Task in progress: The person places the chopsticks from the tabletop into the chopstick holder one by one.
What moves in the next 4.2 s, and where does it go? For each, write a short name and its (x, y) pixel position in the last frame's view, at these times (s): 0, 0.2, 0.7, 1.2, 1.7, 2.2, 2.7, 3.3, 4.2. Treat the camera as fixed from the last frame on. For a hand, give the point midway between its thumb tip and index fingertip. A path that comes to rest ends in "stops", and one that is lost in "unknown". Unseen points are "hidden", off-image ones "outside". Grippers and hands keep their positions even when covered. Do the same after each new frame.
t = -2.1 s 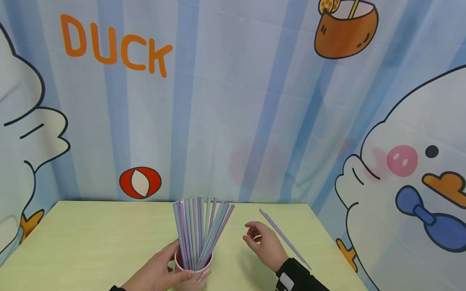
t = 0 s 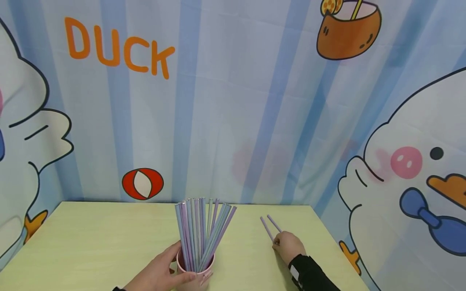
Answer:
purple chopstick: (275, 242) (272, 242) (265, 243) (263, 229) (251, 217) (240, 213) (230, 224) (222, 237) (220, 246)
right hand: (270, 239) (268, 239) (263, 235) (260, 218) (251, 206) (243, 203) (236, 210) (226, 224) (226, 235)

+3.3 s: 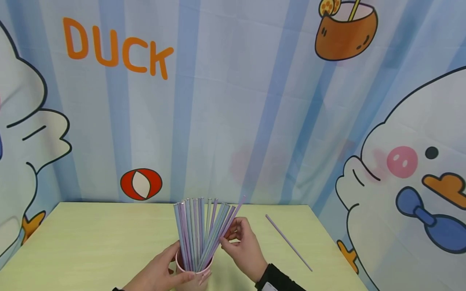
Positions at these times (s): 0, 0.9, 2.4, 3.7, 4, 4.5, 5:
purple chopstick: (221, 236) (219, 246) stops
purple chopstick: (288, 242) (288, 242) (283, 236) (276, 246) (274, 245) (267, 236) (260, 236)
right hand: (225, 224) (225, 235) (274, 226) (270, 237) (267, 235) (261, 225) (259, 213)

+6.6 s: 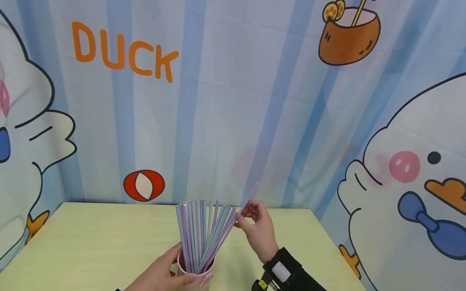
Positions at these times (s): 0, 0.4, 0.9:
purple chopstick: (233, 223) (227, 231) (220, 243)
right hand: (240, 205) (233, 213) (230, 221)

